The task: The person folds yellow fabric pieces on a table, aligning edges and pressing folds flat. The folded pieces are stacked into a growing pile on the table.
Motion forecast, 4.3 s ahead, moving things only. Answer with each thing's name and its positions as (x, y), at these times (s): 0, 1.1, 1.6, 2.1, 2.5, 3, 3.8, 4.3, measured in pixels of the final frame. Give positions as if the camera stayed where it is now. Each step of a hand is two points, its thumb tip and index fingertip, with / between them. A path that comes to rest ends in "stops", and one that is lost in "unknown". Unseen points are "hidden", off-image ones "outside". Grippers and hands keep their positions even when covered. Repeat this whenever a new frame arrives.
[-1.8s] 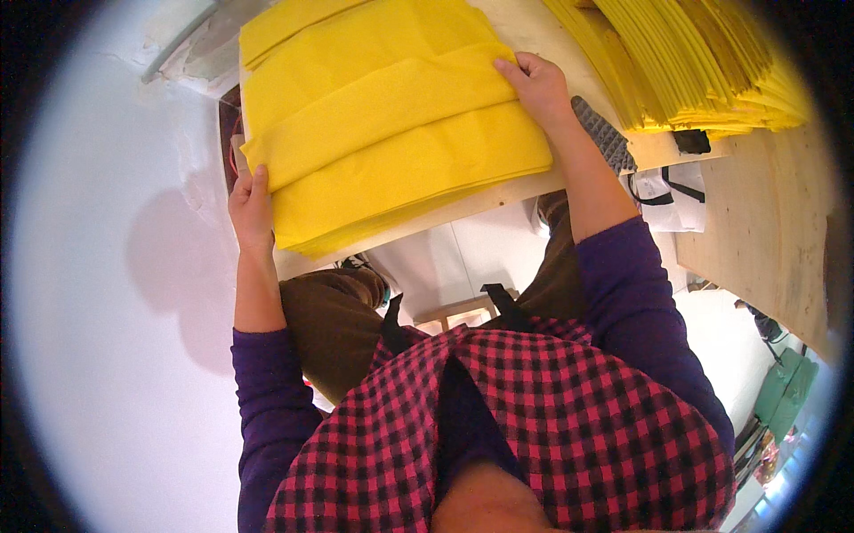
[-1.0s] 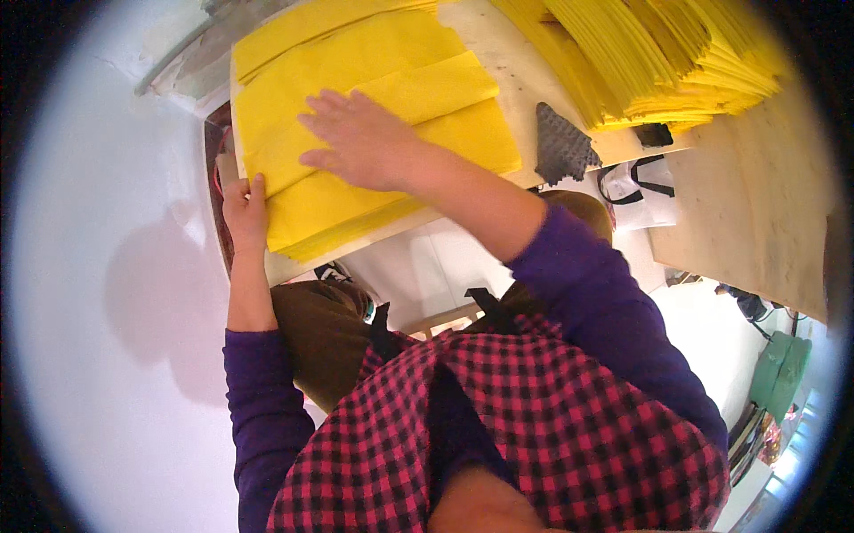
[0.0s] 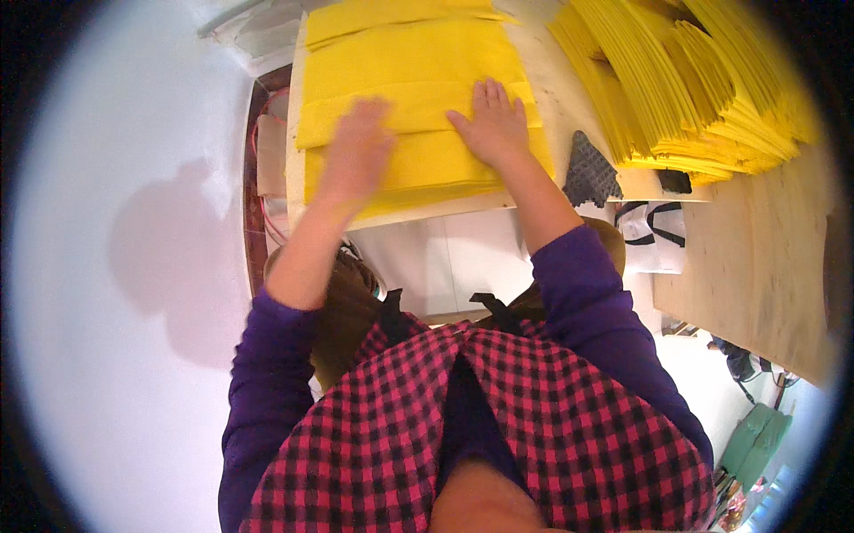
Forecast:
folded yellow fabric piece: (411, 80) (411, 76) (412, 75) (420, 71) (412, 74) (416, 81) (432, 98) (429, 89)
left hand: (388, 134)/(380, 104) (374, 127)/(353, 96) (377, 127)/(353, 98) (374, 125)/(352, 96) (370, 123)/(348, 93) (331, 134)/(358, 136) (332, 81)/(338, 80) (324, 79)/(326, 74)
right hand: (451, 113)/(483, 81) (490, 108)/(524, 83) (468, 114)/(495, 85) (554, 119)/(549, 121) (535, 93)/(529, 97) (536, 103)/(533, 102) (534, 82)/(531, 85) (523, 68)/(521, 65)

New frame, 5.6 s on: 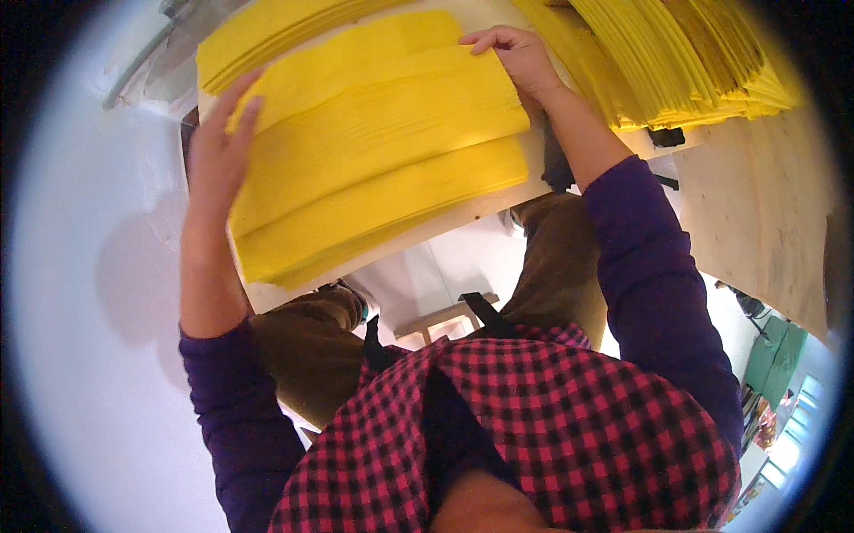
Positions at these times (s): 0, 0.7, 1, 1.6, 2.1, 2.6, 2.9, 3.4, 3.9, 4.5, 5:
folded yellow fabric piece: (374, 123) (377, 120) (370, 126) (365, 132) (347, 124) (368, 135) (363, 126) (365, 124) (357, 114) outside (296, 5)
left hand: (255, 106)/(258, 75) (357, 139)/(350, 98) (359, 137)/(351, 97) (319, 132)/(276, 112) (259, 153)/(219, 153) (357, 81)/(327, 65) (301, 114)/(271, 96) (250, 147)/(246, 124) (215, 162)/(212, 150) (132, 40)/(138, 27) (212, 88)/(216, 79)
right hand: (477, 50)/(472, 51) (486, 20)/(474, 13) (314, 121)/(339, 71) unknown

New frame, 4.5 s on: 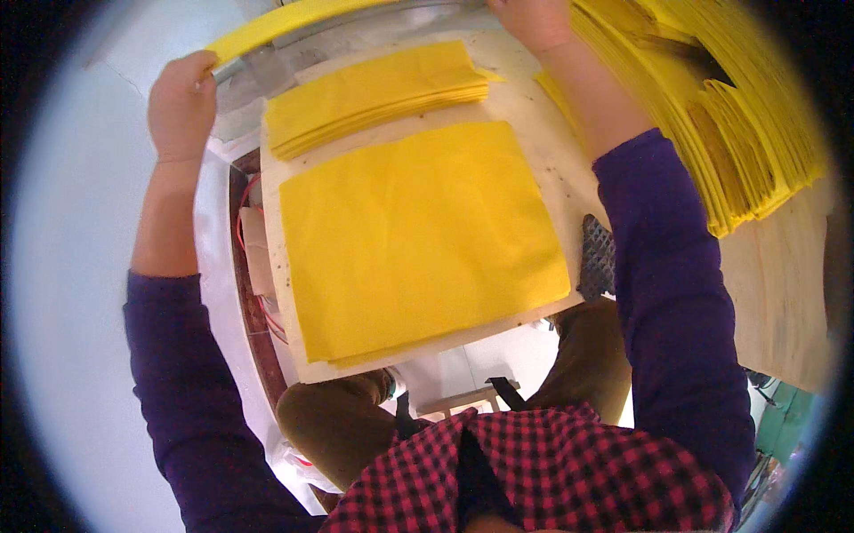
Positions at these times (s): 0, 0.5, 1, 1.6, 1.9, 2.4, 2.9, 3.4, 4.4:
folded yellow fabric piece: (320, 11) (372, 89) (369, 85) (371, 88) (373, 84) (376, 88) (383, 94) (371, 83) (371, 83)
left hand: (209, 76)/(215, 64) (277, 149)/(282, 142) (278, 146)/(283, 140) (274, 150)/(283, 138) (273, 155)/(283, 138) (356, 86)/(344, 68) (314, 105)/(293, 93) (258, 118)/(237, 108) (324, 311)/(304, 281)
right hand: outside (476, 90)/(466, 86) (471, 76)/(464, 74) (476, 82)/(467, 81) (484, 82)/(468, 75) (366, 81)/(378, 59) (423, 71)/(450, 47) (464, 52)/(489, 49) (530, 240)/(542, 208)

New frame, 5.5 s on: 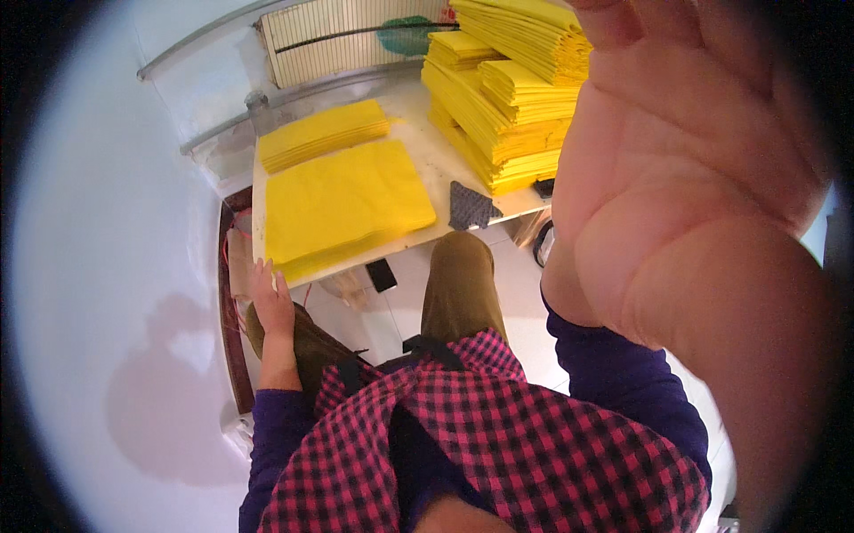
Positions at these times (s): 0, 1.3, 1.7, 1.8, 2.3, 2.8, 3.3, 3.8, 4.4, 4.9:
folded yellow fabric piece: (320, 127) (320, 127) (327, 124) (326, 123) (301, 129) stops
left hand: (278, 275)/(270, 262) (228, 161)/(236, 167) (254, 148)/(262, 153) (256, 149)/(262, 155) (259, 173)/(260, 173) (281, 205)/(281, 203) (271, 216)/(271, 216) stops
right hand: (705, 47)/outside (402, 67)/(397, 76) (390, 101)/(383, 113) (389, 104)/(381, 114) (399, 128)/(397, 134) (393, 167)/(399, 165) (400, 174)/(404, 173) (397, 180)/(403, 183) (396, 172)/(402, 175) (399, 175)/(405, 173)

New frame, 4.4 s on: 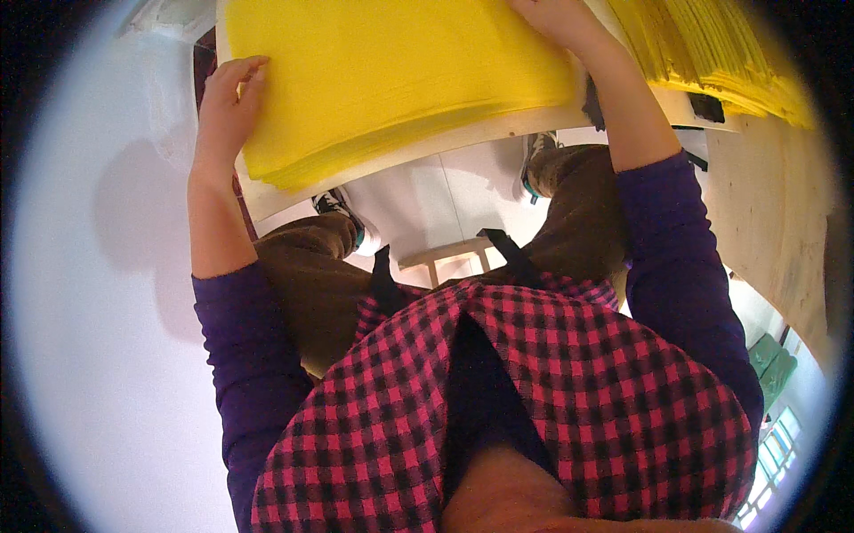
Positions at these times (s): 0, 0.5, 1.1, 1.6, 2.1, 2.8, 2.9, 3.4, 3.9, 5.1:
batch of flat yellow fabric sheets: (394, 60) (393, 58) (391, 58) (389, 52) (391, 45) (398, 30) (397, 31) (389, 35) stops
left hand: (261, 74)/(262, 65) (254, 82)/(258, 72) (247, 83)/(253, 73) (247, 90)/(255, 81) (247, 93)/(252, 76) (263, 128)/(264, 86) (262, 129)/(264, 86) (265, 123)/(265, 87) (262, 125)/(264, 89) (257, 127)/(259, 91)
right hand: outside/(508, 0) (509, 4)/outside outside/(507, 2) (506, 9)/(514, 10) (515, 1)/(517, 0) (546, 40)/(537, 20) (543, 39)/(538, 22) (550, 30)/(553, 22) (553, 37)/(555, 30) (542, 43)/(545, 33)

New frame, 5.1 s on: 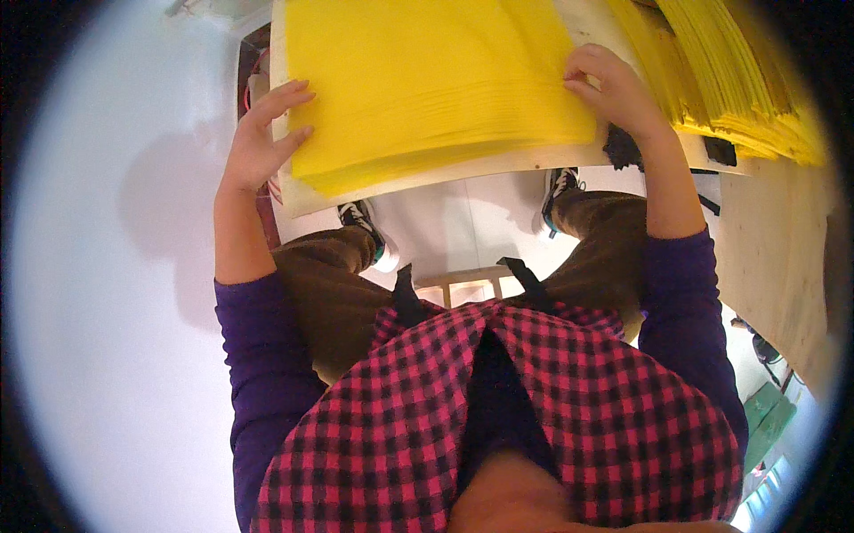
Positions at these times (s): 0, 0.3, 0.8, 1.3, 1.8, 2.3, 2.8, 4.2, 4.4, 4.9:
batch of flat yellow fabric sheets: (430, 64) (431, 64) (431, 68) (432, 68) (435, 65) (441, 63) (441, 63) (446, 49) stops
left hand: (303, 130)/(309, 96) (302, 133)/(307, 103) (305, 137)/(309, 112) (301, 136)/(307, 118) (296, 137)/(303, 118) (257, 82)/(257, 66) (272, 77)/(278, 65) (520, 94)/(529, 60) stops
right hand: (571, 83)/(575, 74) (572, 83)/(576, 74) (574, 80)/(579, 72) (575, 83)/(578, 76) (570, 87)/(574, 79) (591, 56)/(580, 45) (596, 45)/(576, 43) (566, 102)/(561, 79) (564, 104)/(557, 80) (565, 96)/(558, 75)

